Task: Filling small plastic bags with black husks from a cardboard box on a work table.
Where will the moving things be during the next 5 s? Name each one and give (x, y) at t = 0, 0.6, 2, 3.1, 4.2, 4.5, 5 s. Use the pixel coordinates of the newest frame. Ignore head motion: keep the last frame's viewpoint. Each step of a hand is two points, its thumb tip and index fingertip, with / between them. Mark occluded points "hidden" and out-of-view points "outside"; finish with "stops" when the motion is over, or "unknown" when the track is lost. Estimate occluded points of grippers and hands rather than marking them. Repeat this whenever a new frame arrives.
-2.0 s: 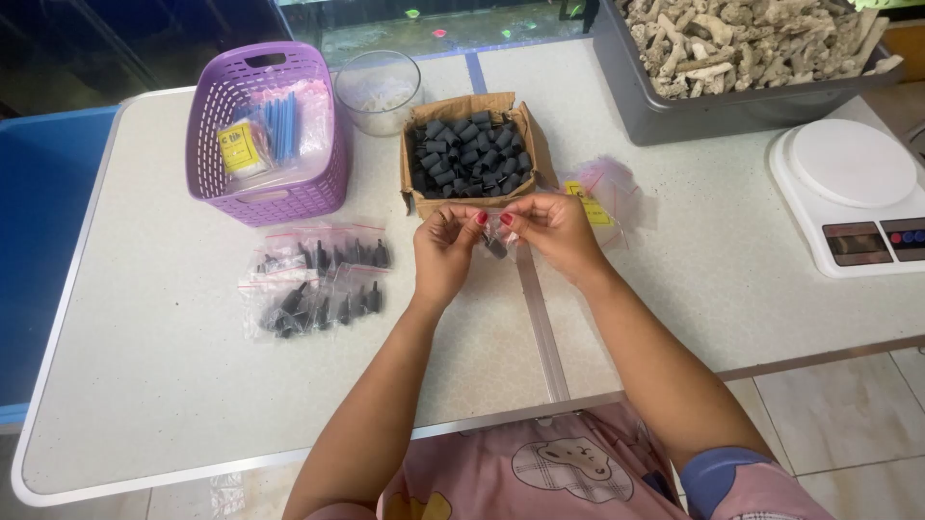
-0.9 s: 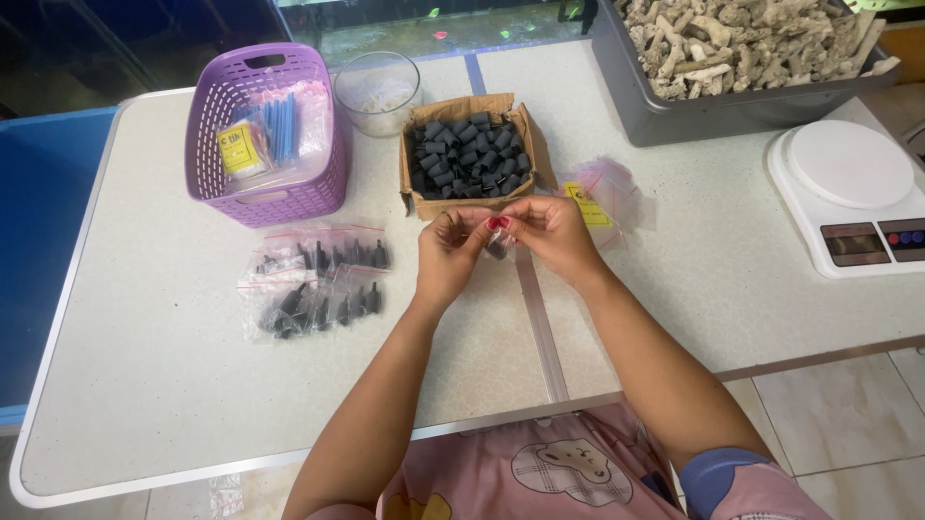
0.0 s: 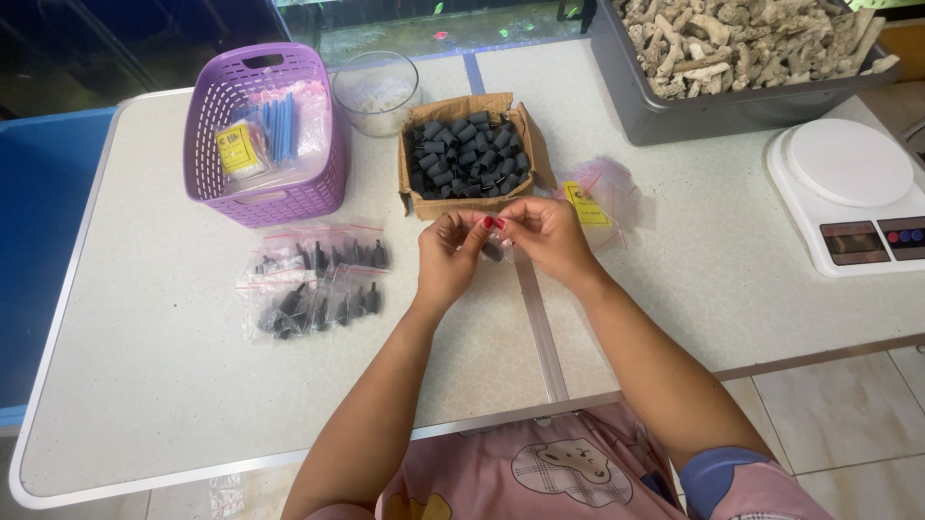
small clear zip bag containing a black piece: (493, 240) (493, 235) (397, 231) (292, 291) stops
small clear zip bag: hidden hidden hidden (613, 173) (609, 163) (510, 219) (492, 212)
left hand: (501, 220)/(498, 220) (498, 219)/(496, 218) (398, 213)/(394, 212) (310, 240)/(289, 230) (515, 218)/(510, 211) (503, 209)/(499, 216) (513, 222)/(506, 226)
right hand: (494, 220)/(494, 219) (499, 215)/(498, 217) (498, 230)/(497, 225) (622, 188)/(625, 178) (602, 178)/(600, 171) (521, 211)/(521, 215) (507, 224)/(499, 223)

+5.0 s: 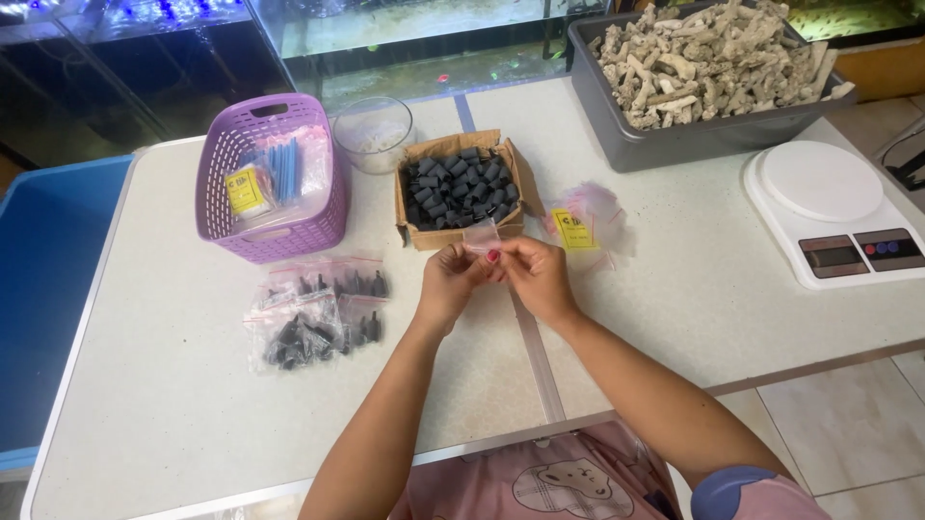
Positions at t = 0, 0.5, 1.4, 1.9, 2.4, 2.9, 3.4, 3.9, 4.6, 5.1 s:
small clear zip bag: (483, 241) (488, 253) (492, 242) (499, 248) (493, 259) (503, 244) (491, 253) (494, 258) (493, 265) (499, 266)
right hand: (497, 251)/(490, 251) (494, 257)/(494, 255) (498, 246)/(494, 235) (496, 246)/(497, 258) (498, 248)/(494, 254) (499, 254)/(504, 265) (485, 259)/(492, 260) (497, 254)/(505, 263) (486, 253)/(486, 247) (496, 247)/(498, 253)

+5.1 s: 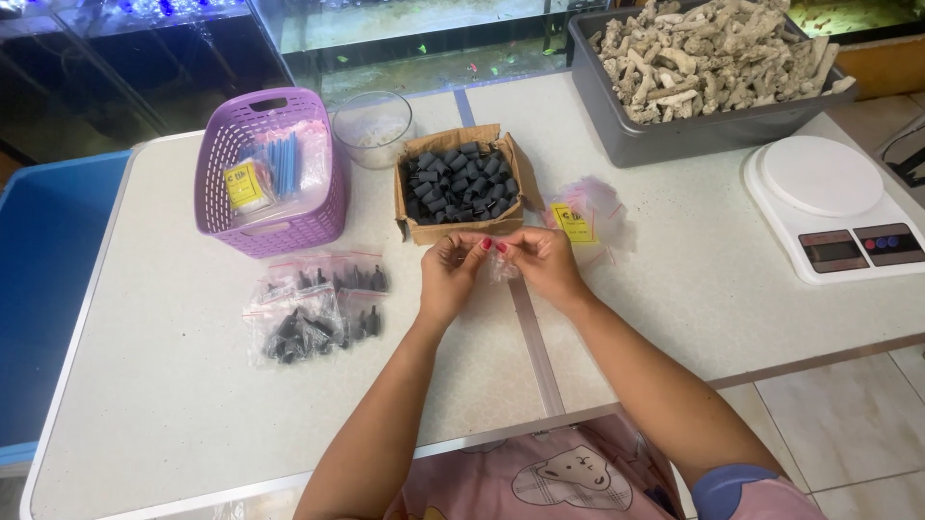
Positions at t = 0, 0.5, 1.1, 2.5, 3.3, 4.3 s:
small clear zip bag: (497, 260) (491, 264) (498, 268) (501, 263) (490, 243) (487, 237)
left hand: (493, 240)/(491, 239) (490, 241)/(484, 242) (497, 246)/(488, 248) (519, 262)/(509, 255) (494, 242)/(487, 239) (486, 247)/(485, 249)

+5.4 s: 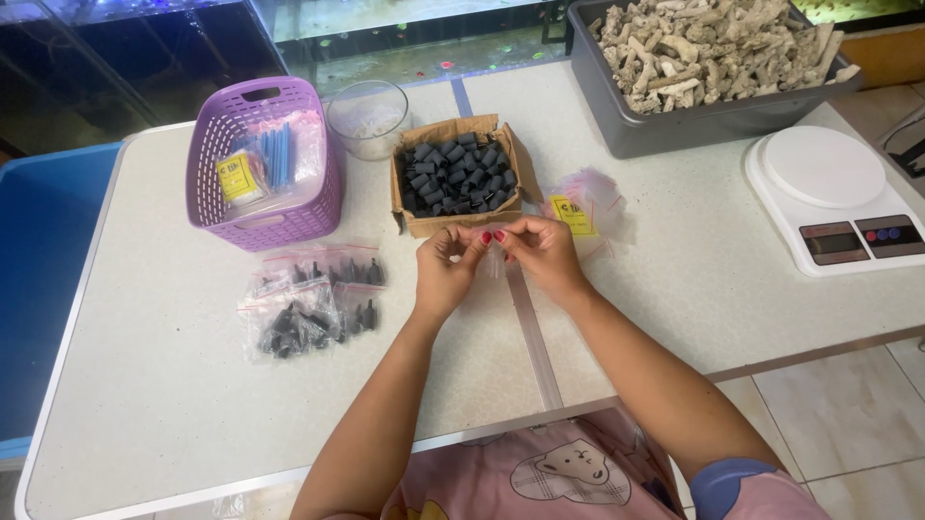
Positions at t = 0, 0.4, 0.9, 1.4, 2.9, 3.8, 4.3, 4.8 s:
left hand: (492, 236)/(487, 239) (488, 230)/(483, 228) (502, 243)/(484, 238) (496, 238)/(480, 238) (494, 247)/(483, 247) (494, 253)/(486, 262) (510, 285)/(503, 236) (506, 278)/(499, 241)
right hand: (496, 234)/(496, 233) (494, 238)/(493, 229) (499, 228)/(486, 229) (495, 235)/(491, 240) (495, 237)/(491, 235) (494, 267)/(494, 247) (500, 250)/(500, 247) (500, 260)/(501, 242)

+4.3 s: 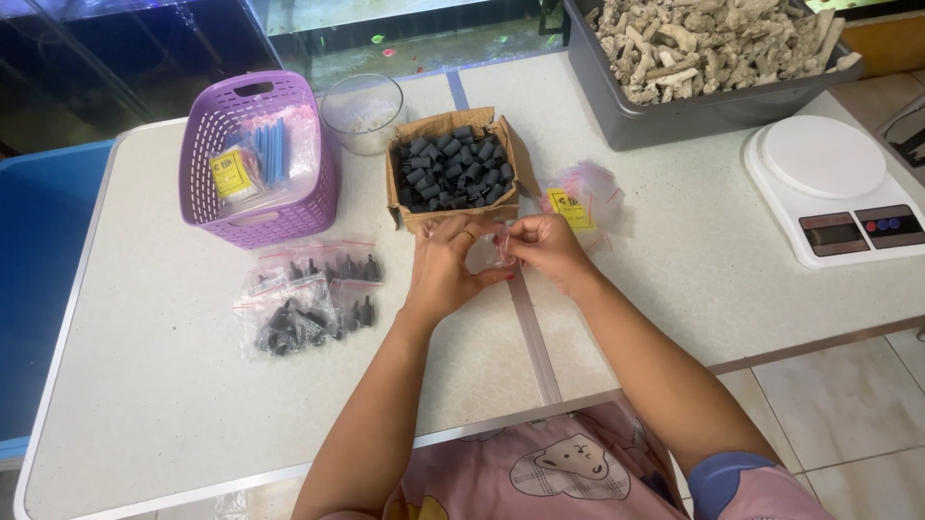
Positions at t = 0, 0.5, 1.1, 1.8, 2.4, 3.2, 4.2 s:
small clear zip bag: (490, 248) (486, 251) (484, 256) (476, 248) (474, 249) (472, 231) (471, 232)
black cylindrical husk piece: hidden hidden hidden (451, 193) (439, 192) (491, 204) (475, 232)
left hand: (508, 280)/(500, 230) (504, 272)/(497, 235) (502, 272)/(495, 245) (499, 262)/(476, 245) (495, 266)/(476, 245) (494, 242)/(466, 226) (491, 242)/(474, 215)
right hand: (498, 245)/(498, 242) (499, 255)/(499, 237) (497, 254)/(493, 231) (457, 191)/(448, 189) (436, 190)/(437, 191) (492, 208)/(495, 193) (479, 223)/(479, 222)

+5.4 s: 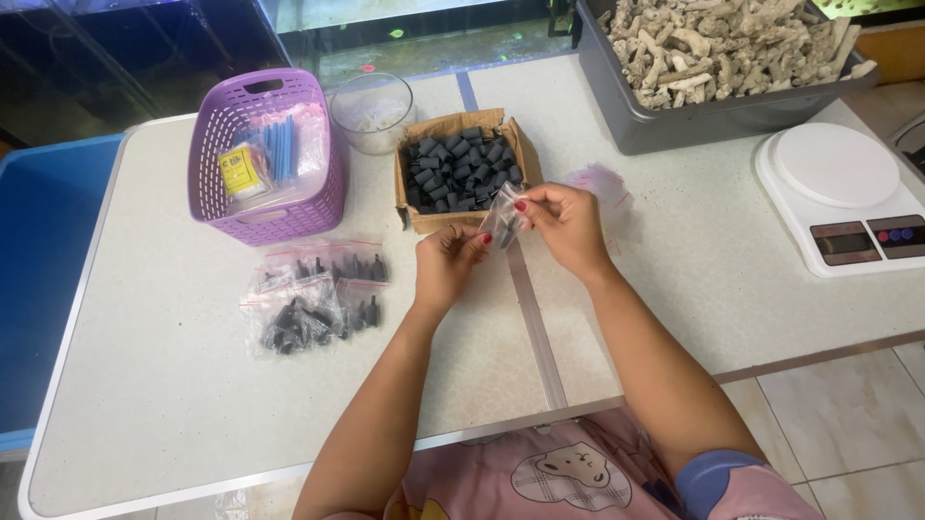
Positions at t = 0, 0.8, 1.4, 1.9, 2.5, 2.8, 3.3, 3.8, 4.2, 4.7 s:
small clear zip bag: (502, 218) (504, 217) (493, 235) stops
black cylindrical husk piece: (506, 235) (507, 230) (493, 248) stops
left hand: (490, 236)/(488, 236) (513, 245)/(502, 230) (486, 224)/(484, 219) (481, 222)/(478, 219) (477, 224)/(475, 224) (485, 228)/(484, 228) (488, 231)/(488, 234) (487, 232)/(487, 236) (481, 226)/(482, 230) (483, 226)/(482, 227)
right hand: (517, 201)/(515, 200) (514, 206)/(509, 198) (500, 227)/(498, 205) (501, 228)/(498, 219) (498, 231)/(496, 225) (500, 231)/(497, 225) (491, 237)/(490, 231) (493, 235)/(490, 235) stops

